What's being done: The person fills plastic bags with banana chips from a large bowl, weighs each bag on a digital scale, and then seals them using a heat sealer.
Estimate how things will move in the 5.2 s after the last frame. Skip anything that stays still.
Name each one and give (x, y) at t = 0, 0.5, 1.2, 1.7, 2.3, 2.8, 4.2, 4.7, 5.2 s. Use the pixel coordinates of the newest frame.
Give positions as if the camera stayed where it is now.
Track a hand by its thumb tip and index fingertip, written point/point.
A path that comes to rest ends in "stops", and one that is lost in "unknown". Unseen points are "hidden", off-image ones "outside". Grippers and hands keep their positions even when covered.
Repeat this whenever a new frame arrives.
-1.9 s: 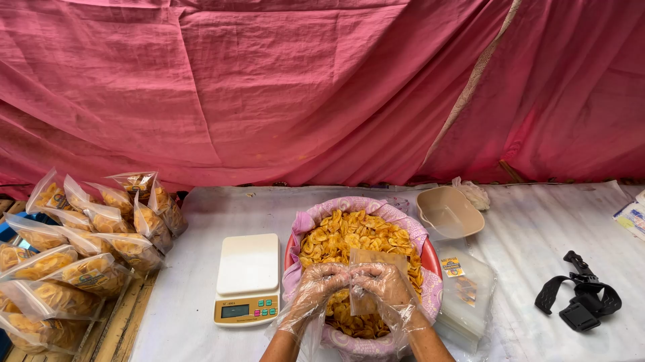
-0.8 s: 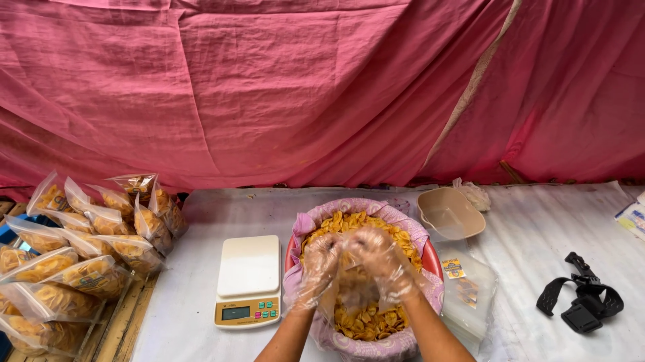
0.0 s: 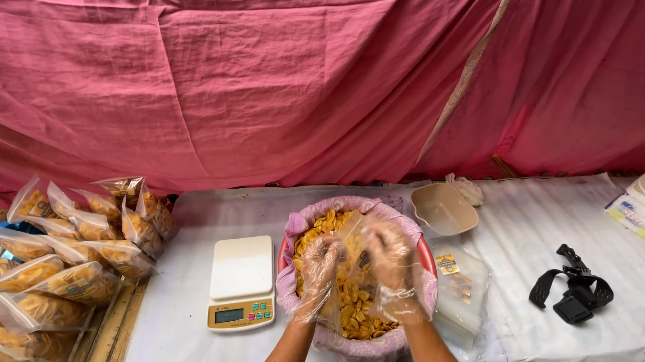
clear plastic zip bag with label: (355, 256) (357, 257) (355, 259) (357, 260) (358, 262) (357, 263) (353, 263) (361, 249) (364, 235)
left hand: (338, 245)/(340, 243) (351, 261)/(350, 254) (345, 256)/(347, 255) (349, 262)/(347, 255) (349, 262)/(348, 257) (349, 264)/(347, 259) (350, 267)/(347, 259) (339, 258)/(344, 252) (342, 254)/(338, 258)
right hand: (367, 235)/(364, 228) (357, 252)/(355, 245) (355, 256)/(354, 250) (358, 249)/(354, 248) (359, 252)/(356, 252) (359, 254)/(359, 253) (351, 255)/(348, 254) stops

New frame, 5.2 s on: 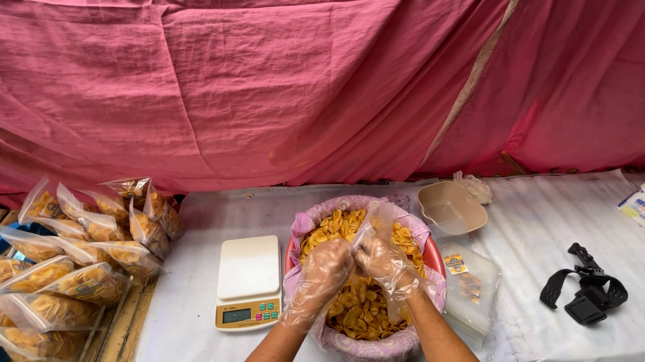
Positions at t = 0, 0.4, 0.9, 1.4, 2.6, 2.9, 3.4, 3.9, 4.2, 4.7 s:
clear plastic zip bag with label: (373, 233) (372, 234) (375, 236) (365, 240) (342, 229) (360, 237) (365, 241) (359, 268) (367, 262) (361, 255)
left hand: (351, 251)/(347, 256) (351, 262)/(346, 256) (351, 263)/(351, 270) (344, 264)/(341, 271) (339, 255)/(340, 247) (362, 287)/(363, 210) (361, 263)/(370, 210) (361, 308)/(395, 247) (351, 294)/(382, 252) (350, 267)/(355, 255)
right hand: (356, 252)/(356, 252) (357, 259)/(360, 258) (355, 261)/(350, 261) (343, 267)/(354, 256) (354, 253)/(352, 241) (369, 247)/(367, 243) (379, 234)/(384, 224) (381, 275)/(376, 272) (388, 267)/(376, 259) (381, 243)/(362, 233)

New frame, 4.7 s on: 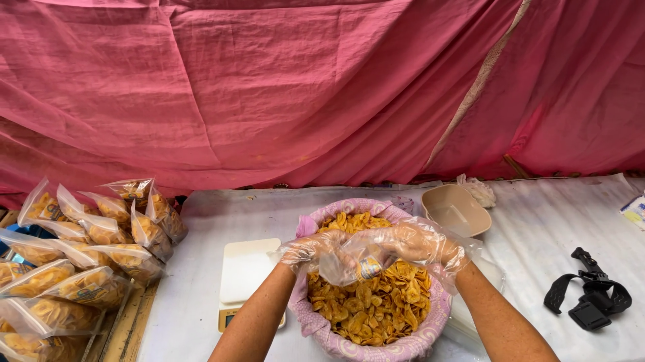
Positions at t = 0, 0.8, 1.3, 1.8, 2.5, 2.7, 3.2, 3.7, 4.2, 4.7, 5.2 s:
clear plastic zip bag with label: (365, 256) (377, 246) (377, 264) (392, 267) (404, 267) (395, 264) (388, 256) (386, 249) (372, 237) (375, 236) (366, 236)
left hand: (354, 269)/(358, 256) (351, 261)/(339, 252) (361, 257)/(342, 240) (368, 262)/(356, 251) (370, 257)/(372, 261) (363, 267)/(366, 270) (335, 233)/(347, 234) (341, 242)/(350, 245) (331, 232)/(335, 240) (390, 263)/(355, 198) (383, 240)/(362, 200)
right hand: (385, 244)/(365, 235) (417, 238)/(401, 247) (407, 275)/(392, 260) (419, 278)/(407, 260) (424, 288)/(403, 265) (412, 294)/(395, 276) (426, 274)/(414, 268) (425, 257)/(404, 243) (413, 229)/(402, 232) (396, 207)/(391, 210) (393, 191)/(388, 187)

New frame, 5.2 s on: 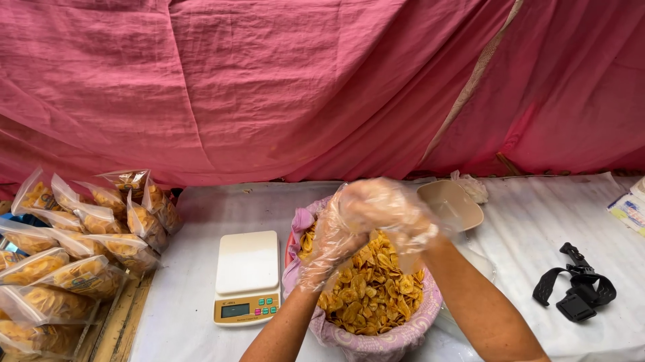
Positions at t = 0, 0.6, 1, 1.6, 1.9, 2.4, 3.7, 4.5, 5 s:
clear plastic zip bag with label: (353, 226) (332, 223) (338, 225) (342, 226) (354, 226) (357, 226) (334, 221) (364, 226) (363, 226)
handful of banana chips: hidden hidden hidden (380, 241) (396, 207) (377, 201) hidden hidden hidden
handful of banana chips: hidden hidden hidden hidden hidden hidden hidden (409, 197) (372, 205)
left hand: (370, 231)/(350, 191) (354, 224)/(323, 179) (356, 232)/(325, 180) (359, 233)/(329, 183) (368, 236)/(343, 186) (378, 234)/(361, 192) (357, 218)/(313, 183) (386, 230)/(351, 183) (386, 230)/(357, 184)
right hand: (380, 182)/(376, 179) (368, 267)/(349, 245) (352, 266)/(346, 246) (373, 243)/(369, 233) (398, 206)/(391, 195) (374, 211)/(369, 190) (372, 310)/(350, 260) (402, 203)/(402, 189) (372, 204)/(372, 194)

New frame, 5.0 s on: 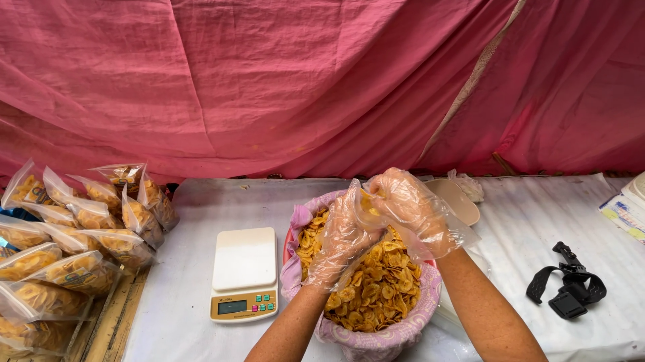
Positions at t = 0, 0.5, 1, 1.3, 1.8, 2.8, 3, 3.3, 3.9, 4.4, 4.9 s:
clear plastic zip bag with label: (363, 225) (362, 220) (351, 222) (350, 223) (354, 223) (355, 230) (355, 229) (351, 231) (358, 228) (353, 234) (350, 228)
handful of banana chips: hidden hidden hidden (367, 246) (397, 209) hidden hidden hidden hidden hidden hidden
left hand: (386, 229)/(357, 183) (378, 229)/(347, 179) (369, 225)/(334, 177) (365, 225)/(333, 179) (359, 229)/(338, 191) (360, 236)/(348, 194) (357, 236)/(346, 197) (332, 235)/(335, 222) (339, 232)/(342, 229) (324, 253)/(326, 250) (327, 252)/(326, 250)
right hand: (371, 203)/(372, 193) (379, 182)/(383, 165) (363, 253)/(373, 221) (366, 254)/(366, 228) (388, 213)/(388, 203) (353, 198)/(362, 172) (389, 181)/(390, 165) (371, 233)/(367, 230) (378, 225)/(375, 220) (366, 246)/(365, 244) (363, 242)/(356, 237)

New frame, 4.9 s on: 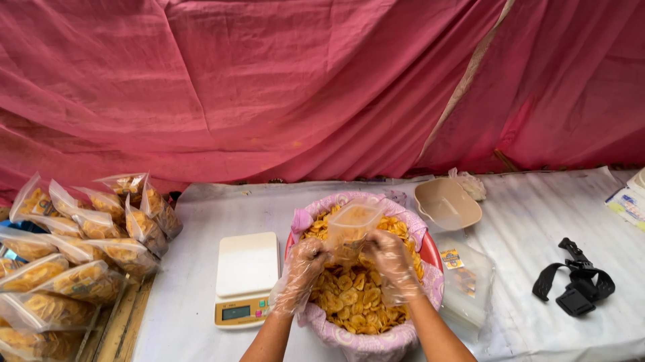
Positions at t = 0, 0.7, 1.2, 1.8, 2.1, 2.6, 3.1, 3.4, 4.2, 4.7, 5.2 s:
clear plastic zip bag with label: (351, 232) (344, 234) (341, 236) (346, 233) (345, 237) (343, 241) (332, 232) (337, 235) (357, 240) (340, 235) (339, 238)
handful of banana chips: hidden hidden hidden hidden hidden hidden hidden (366, 274) (375, 220) hidden hidden
left hand: (328, 256)/(328, 255) (357, 268)/(351, 210) (349, 250)/(343, 215) (345, 260)/(353, 207) (347, 274)/(361, 200) (354, 265)/(352, 192) (353, 232)/(330, 178) (358, 243)/(344, 182) (379, 261)/(372, 195) (352, 248)/(343, 186) (349, 245)/(340, 191)
right hand: (365, 246)/(358, 241) (359, 253)/(355, 248) (371, 305)/(358, 272) (370, 250)/(366, 231) (367, 239)/(363, 226) (366, 248)/(361, 237) (367, 301)/(355, 273) (368, 288)/(361, 265) (371, 208)/(369, 211) (385, 264)/(378, 237) (376, 310)/(365, 268)

